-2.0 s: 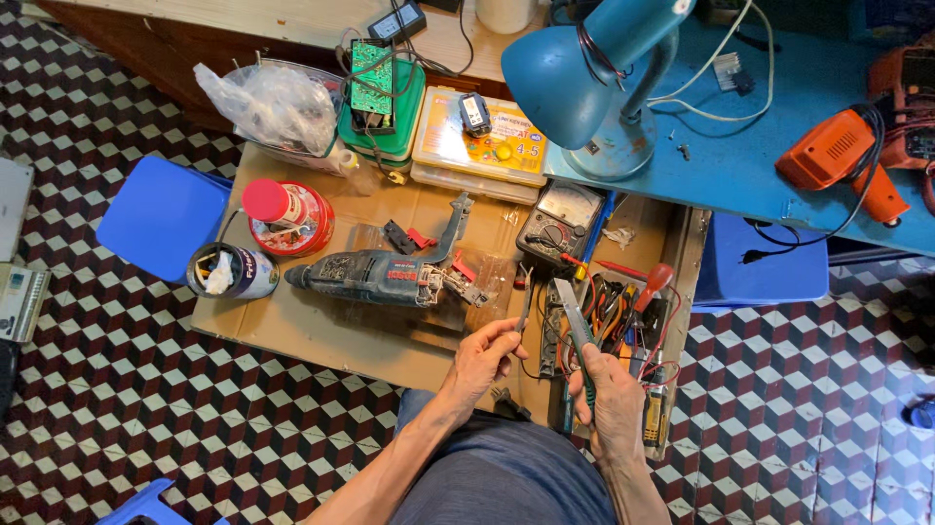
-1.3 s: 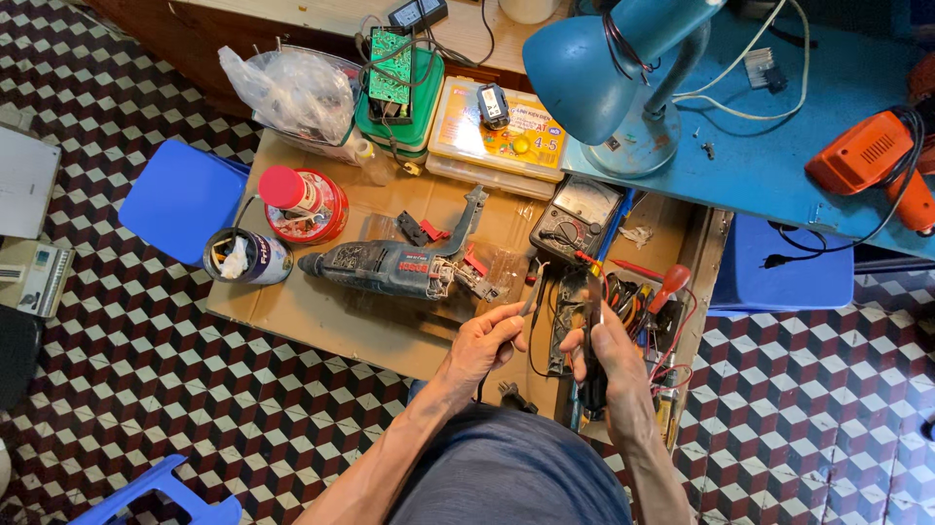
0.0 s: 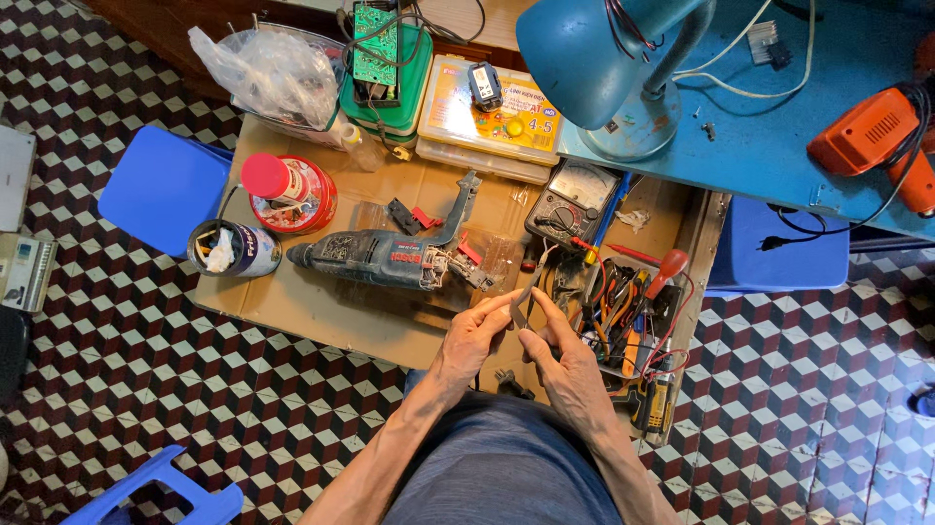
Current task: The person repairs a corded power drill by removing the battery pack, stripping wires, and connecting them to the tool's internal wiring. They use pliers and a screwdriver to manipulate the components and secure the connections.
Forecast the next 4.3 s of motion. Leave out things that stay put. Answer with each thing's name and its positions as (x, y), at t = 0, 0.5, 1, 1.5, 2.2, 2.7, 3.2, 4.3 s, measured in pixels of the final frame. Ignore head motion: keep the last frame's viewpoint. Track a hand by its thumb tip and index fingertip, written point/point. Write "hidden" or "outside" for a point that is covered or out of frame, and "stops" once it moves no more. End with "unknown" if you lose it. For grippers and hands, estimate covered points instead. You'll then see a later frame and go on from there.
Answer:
black power cord: (514, 303) (518, 301) (511, 286) (518, 290) (521, 295) (521, 300) (517, 307) (532, 327)
green-handled utility knife: (541, 346) (541, 344) (562, 355) (564, 357) (577, 348) (590, 351) (547, 349) (573, 345)
left hand: (507, 311)/(525, 293) (502, 315)/(525, 287) (500, 292)/(517, 296) (509, 301)/(520, 295) (509, 307)/(520, 301) (511, 311)/(522, 303) (507, 311)/(525, 298) (525, 333)/(540, 317)
right hand: (525, 337)/(536, 289) (530, 336)/(536, 295) (559, 321)/(555, 295) (560, 322)/(555, 297) (566, 317)/(583, 281) (592, 302)/(594, 276) (529, 337)/(546, 292) (575, 312)/(576, 297)

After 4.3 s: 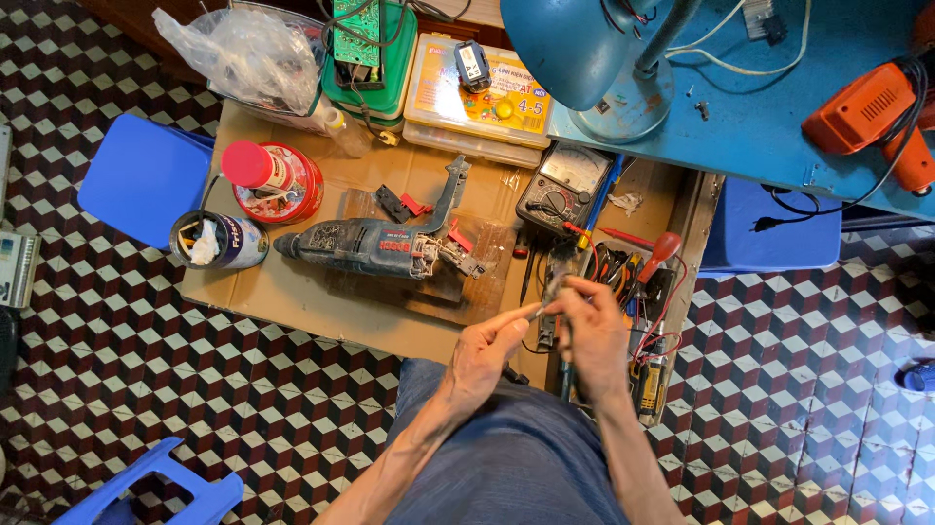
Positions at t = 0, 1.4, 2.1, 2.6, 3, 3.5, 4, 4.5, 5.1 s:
black power cord: (529, 316) (507, 307) (513, 305) (518, 312) (519, 308) (519, 319) (530, 320) (520, 311) (517, 313)
green-handled utility knife: (570, 332) (535, 342) (568, 345) (558, 351) (565, 344) (571, 345) (574, 343) (574, 339) (567, 343)
left hand: (522, 324)/(537, 305) (495, 307)/(521, 316) (498, 312)/(523, 303) (504, 310)/(521, 315) (511, 316)/(515, 313) (519, 323)/(514, 316) (522, 328)/(531, 319) (513, 324)/(518, 313) (508, 330)/(507, 317)
right hand: (572, 300)/(572, 284) (514, 324)/(522, 284) (562, 301)/(556, 274) (542, 290)/(537, 305) (555, 289)/(537, 295) (560, 296)/(535, 301) (567, 282)/(549, 294) (564, 288)/(537, 287) (541, 301)/(528, 294)

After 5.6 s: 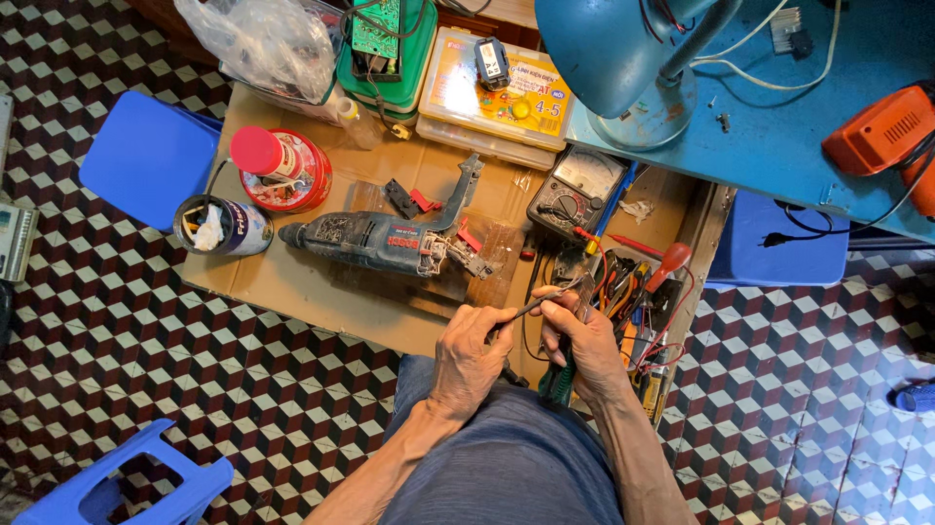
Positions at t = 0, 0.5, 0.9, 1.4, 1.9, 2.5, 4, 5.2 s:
black power cord: (523, 311) (525, 309) (526, 309) (520, 295) (513, 298) (516, 302) (535, 331) (520, 316)
green-handled utility knife: (573, 343) (576, 341) (576, 341) (558, 344) (539, 343) (539, 342) (571, 342) (557, 353)
left hand: (510, 327)/(509, 315) (517, 323)/(519, 312) (515, 322)/(521, 315) (507, 308)/(521, 298) (503, 304)/(515, 289) (507, 310)/(513, 291) (515, 332)/(526, 319) (508, 316)/(521, 317)
right hand: (550, 305)/(535, 296) (559, 296)/(542, 285) (560, 294)/(543, 286) (553, 298)/(557, 263) (520, 328)/(535, 275) (520, 325)/(532, 282) (561, 296)/(554, 290) (543, 302)/(537, 314)

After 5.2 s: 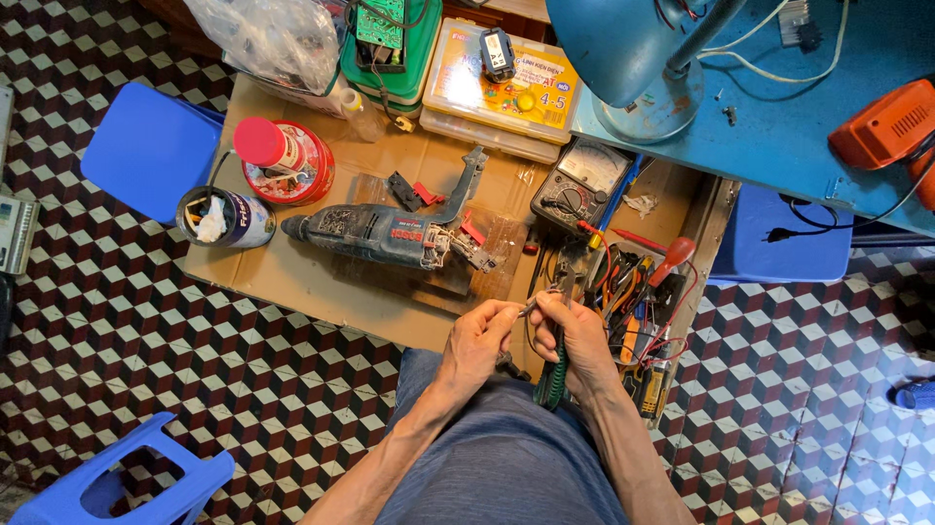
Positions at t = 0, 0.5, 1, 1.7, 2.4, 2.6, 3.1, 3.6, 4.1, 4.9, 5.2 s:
green-handled utility knife: (561, 347) (588, 336) (581, 335) (574, 340) (580, 336) (582, 335) (547, 355) (540, 346) stops
left hand: (512, 310)/(525, 312) (525, 325)/(536, 316) (523, 314)/(536, 308) (530, 311)/(538, 311) (524, 307)/(544, 305) (529, 315)/(553, 314) (515, 304)/(531, 295) (513, 309)/(526, 290) (514, 310)/(524, 288) (517, 308)/(525, 295) (518, 308)/(526, 296)
right hand: (547, 297)/(541, 309) (579, 277)/(567, 284) (563, 283)/(556, 297) (558, 283)/(550, 299) (567, 281)/(556, 290) (570, 277)/(556, 287) (538, 321)/(547, 285) (523, 324)/(532, 290) stops

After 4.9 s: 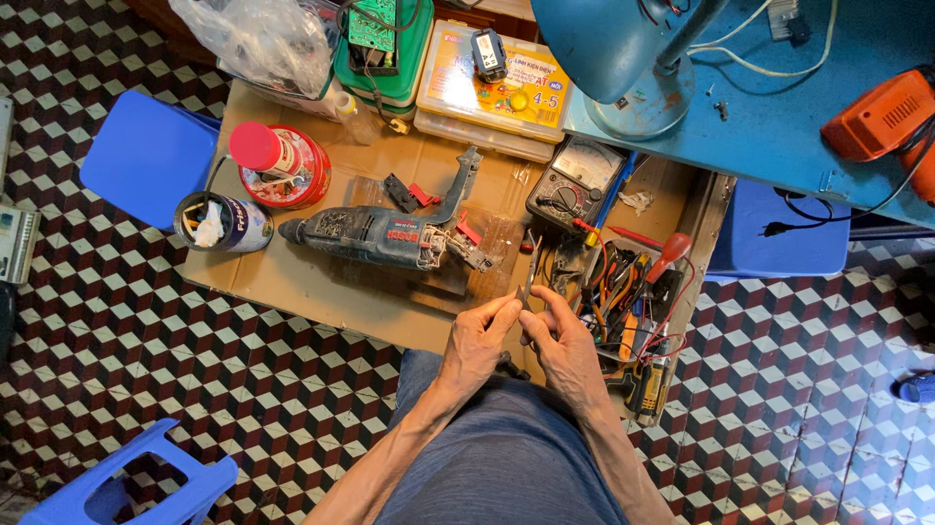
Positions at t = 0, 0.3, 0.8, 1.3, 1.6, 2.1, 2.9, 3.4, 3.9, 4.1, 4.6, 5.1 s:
green-handled utility knife: (539, 343) (539, 343) (540, 343) (543, 345) (554, 350) (561, 352) (546, 347) (541, 345) (545, 349) (544, 349) (546, 349) (575, 348)
right hand: (524, 318)/(530, 292) (524, 317)/(528, 293) (525, 315)/(529, 296) (528, 314)/(531, 294) (545, 309)/(535, 296) (556, 305)/(542, 308) (539, 313)/(531, 296) (532, 320)/(533, 287) (537, 317)/(534, 291) (536, 319)/(533, 292) (540, 312)/(536, 297) (570, 295)/(550, 290)

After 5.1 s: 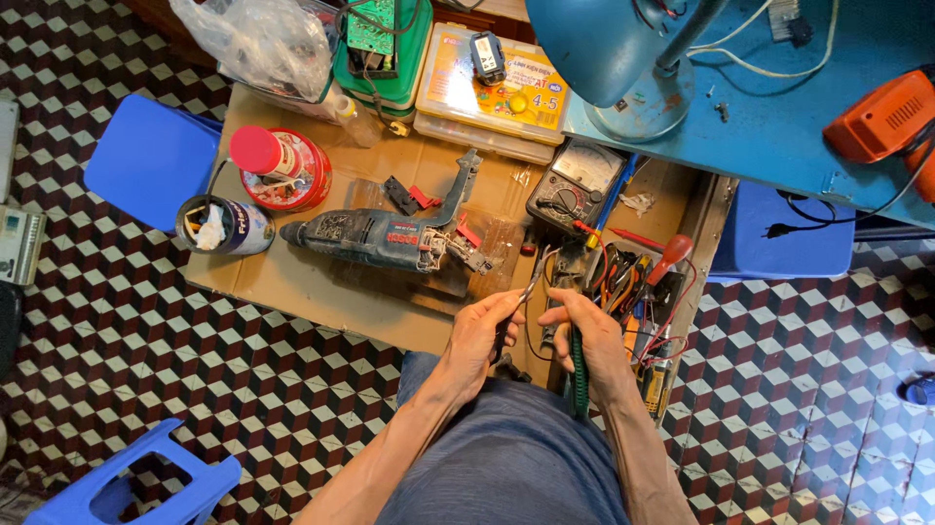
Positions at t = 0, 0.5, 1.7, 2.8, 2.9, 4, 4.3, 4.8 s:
black power cord: (522, 299) (533, 309) (523, 297) (539, 319) (522, 299) (536, 309) (536, 305) (518, 303)
green-handled utility knife: (576, 347) (575, 336) (546, 341) (604, 328) (601, 331) (575, 321) (578, 329) (565, 327)
left hand: (513, 299)/(530, 295) (524, 303)/(537, 311) (517, 293)/(528, 286) (525, 319)/(534, 310) (517, 306)/(527, 298) (531, 306)/(550, 302) (531, 308)/(540, 301) (529, 269)/(544, 277)
right hand: (569, 294)/(550, 289) (556, 280)/(549, 291) (527, 316)/(537, 280) (585, 284)/(577, 280) (592, 284)/(583, 274) (561, 268)/(561, 277) (561, 271)/(555, 279) (546, 284)/(543, 292)

